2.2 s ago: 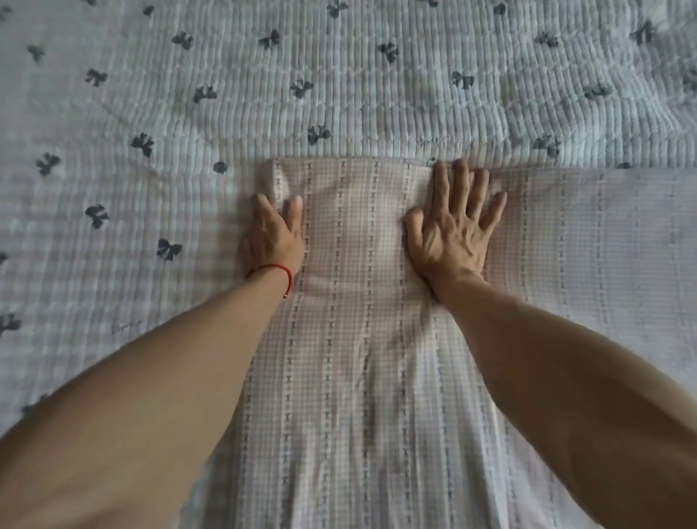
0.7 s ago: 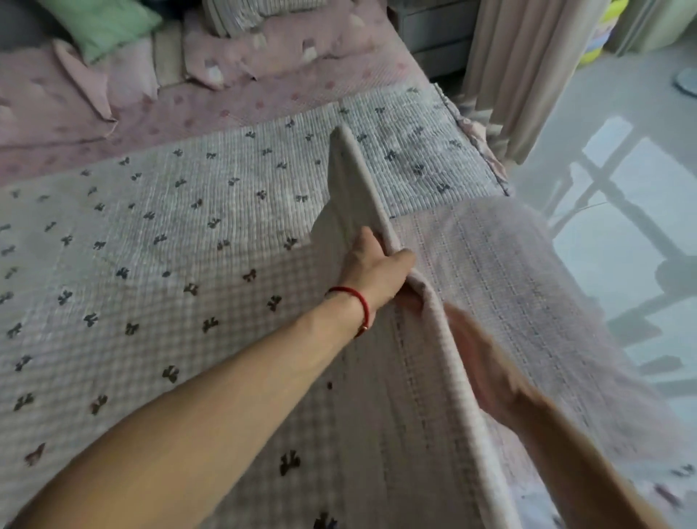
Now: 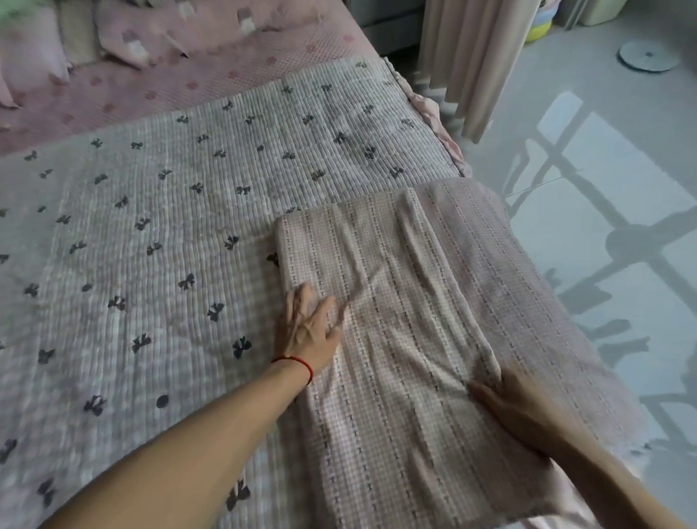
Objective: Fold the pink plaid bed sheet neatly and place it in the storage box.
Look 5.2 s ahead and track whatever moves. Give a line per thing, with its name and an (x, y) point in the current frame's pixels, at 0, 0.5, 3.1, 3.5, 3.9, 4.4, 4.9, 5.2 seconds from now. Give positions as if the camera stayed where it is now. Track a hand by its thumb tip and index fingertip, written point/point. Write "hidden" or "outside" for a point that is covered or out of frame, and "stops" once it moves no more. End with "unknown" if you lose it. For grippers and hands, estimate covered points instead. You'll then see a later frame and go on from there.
pink plaid bed sheet: (436, 354) (399, 301) hidden hidden hidden outside hidden outside
left hand: (335, 324)/(333, 293) (297, 234)/(268, 239) unknown
right hand: (462, 382)/(486, 397) (406, 214)/(414, 224) unknown

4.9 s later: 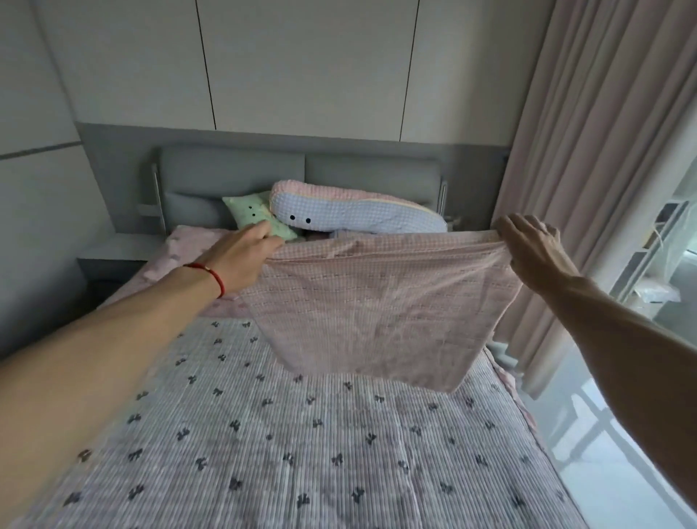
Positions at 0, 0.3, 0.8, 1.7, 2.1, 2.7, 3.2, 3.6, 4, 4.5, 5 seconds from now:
pink plaid bed sheet: (376, 305) (372, 437) outside outside outside outside outside outside outside outside outside
left hand: (249, 254)/(272, 249) (252, 463)/(284, 430) outside outside/(299, 516) (305, 452)/(300, 432) (302, 443)/(301, 426) (278, 456)/(277, 460) outside outside outside outside
right hand: (522, 254)/(501, 229) (498, 461)/(484, 432) outside outside (419, 465)/(427, 441) (422, 453)/(428, 436) (441, 444)/(445, 445) outside outside outside outside

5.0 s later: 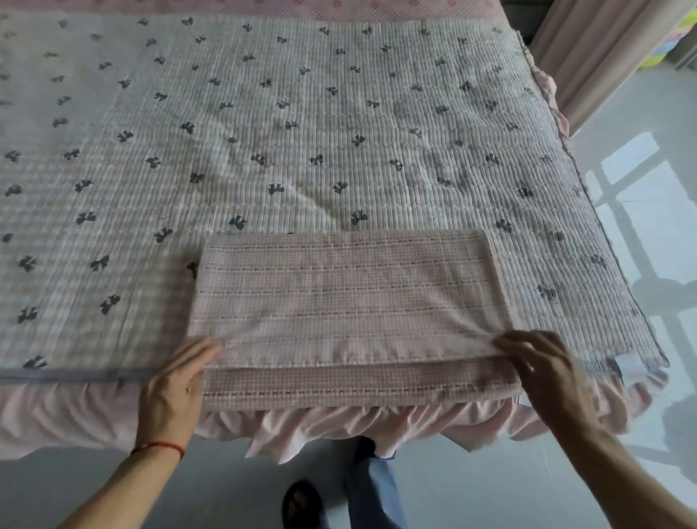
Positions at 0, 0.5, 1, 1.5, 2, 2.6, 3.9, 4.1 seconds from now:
pink plaid bed sheet: (351, 319) (354, 318) (353, 310) (345, 316) (328, 298) (262, 302) (288, 301) (278, 305)
left hand: (189, 375)/(217, 345) (358, 296)/(358, 257) (388, 275)/(383, 243) (402, 320)/(405, 285) (333, 323)/(340, 300) (219, 289)/(214, 298) (250, 287)/(217, 305) (234, 286)/(200, 297)
right hand: (507, 361)/(500, 342) (462, 276)/(481, 242) (452, 270)/(469, 243) (469, 300)/(491, 315) (385, 275)/(393, 263) (221, 313)/(225, 303) (298, 291)/(328, 261) (304, 288)/(335, 262)

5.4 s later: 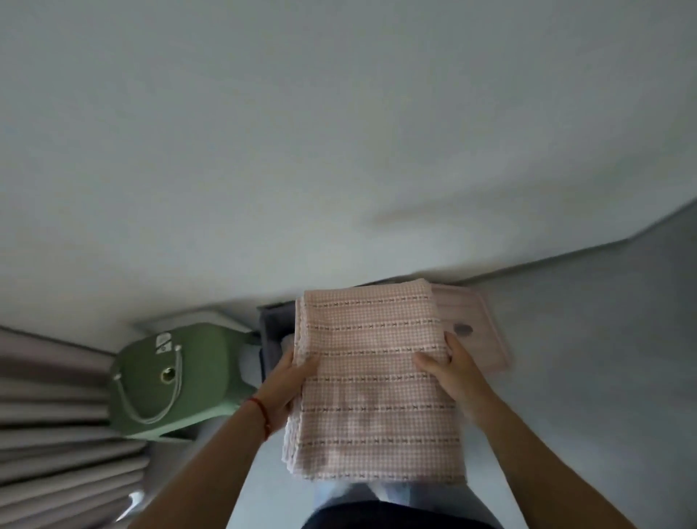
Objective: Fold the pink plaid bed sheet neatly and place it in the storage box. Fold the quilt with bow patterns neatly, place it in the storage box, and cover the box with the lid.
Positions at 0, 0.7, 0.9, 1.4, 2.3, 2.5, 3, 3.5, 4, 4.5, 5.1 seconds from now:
pink plaid bed sheet: (372, 382) (330, 365) (326, 365) (318, 364) (318, 356) (333, 357) stops
left hand: (323, 363)/(318, 353) (293, 354)/(291, 350) (291, 359)/(286, 352) (291, 366)/(279, 356) (313, 350)/(312, 334) (327, 311)/(334, 292) (621, 223)/(639, 197) outside unknown
right hand: (412, 353)/(423, 334) (343, 340)/(347, 334) (338, 347)/(343, 342) (336, 347)/(341, 339) (335, 362)/(334, 337) (351, 327)/(353, 309) (687, 290)/outside outside outside outside outside

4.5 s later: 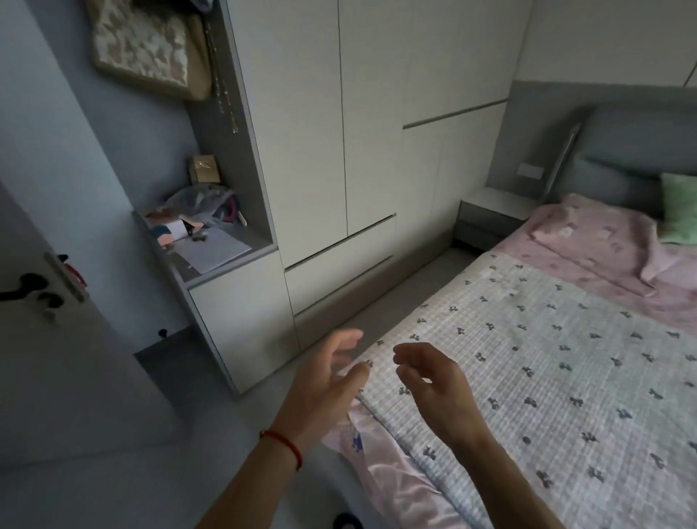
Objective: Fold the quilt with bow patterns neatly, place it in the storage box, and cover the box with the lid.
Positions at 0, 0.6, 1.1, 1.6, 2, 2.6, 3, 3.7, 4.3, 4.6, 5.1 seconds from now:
quilt with bow pattern: (555, 414) (555, 414) (555, 414) (555, 414) (556, 387) (548, 401) (546, 398) (514, 469) (567, 456) outside outside
left hand: (367, 366)/(366, 334) (315, 232)/(323, 223) (371, 218)/(379, 212) (458, 237)/(465, 236) (484, 259)/(493, 257) (494, 263)/(501, 258) (465, 264)/(479, 261) (395, 318)/(399, 326) (407, 294)/(414, 306) (407, 273)/(415, 279) (356, 318)/(375, 328)
right hand: (401, 368)/(394, 351) (340, 239)/(340, 232) (390, 231)/(394, 227) (471, 257)/(482, 264) (472, 278)/(506, 278) (474, 284)/(507, 281) (484, 276)/(487, 273) (422, 334)/(420, 331) (373, 308)/(375, 309) (379, 278)/(384, 280) (296, 349)/(309, 357)

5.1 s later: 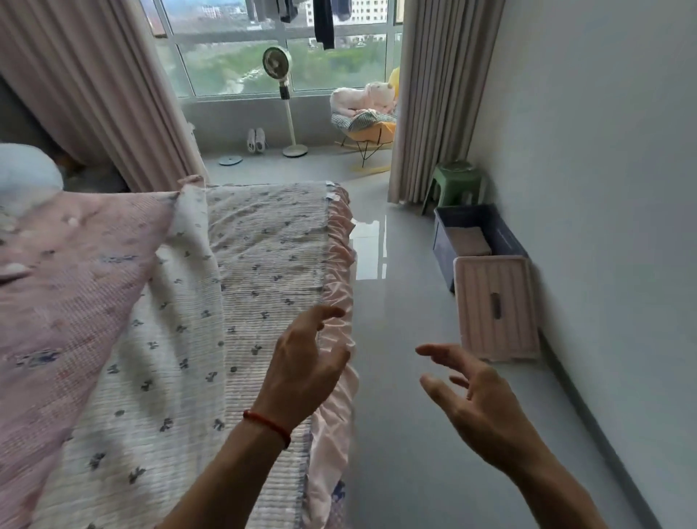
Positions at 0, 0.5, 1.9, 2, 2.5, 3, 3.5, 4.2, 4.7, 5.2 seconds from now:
quilt with bow pattern: (223, 316) (223, 316) (223, 316) (223, 316) (223, 316) (223, 316) (223, 316) (213, 204) (236, 190) (271, 186)
left hand: (345, 342)/(344, 309) (380, 223)/(373, 209) (326, 99)/(320, 96) (321, 98)/(315, 95) (288, 79)/(280, 76) (245, 107)/(235, 108) (210, 160)/(200, 164) (203, 205)/(188, 198) (239, 187)/(223, 181) (288, 181)/(276, 180)
right hand: (419, 375)/(414, 347) (424, 228)/(420, 208) (336, 101)/(330, 99) (328, 100)/(323, 98) (291, 81)/(284, 79) (252, 108)/(245, 109) (208, 164)/(202, 168) (204, 197)/(191, 199) (237, 176)/(230, 179) (290, 174)/(282, 175)

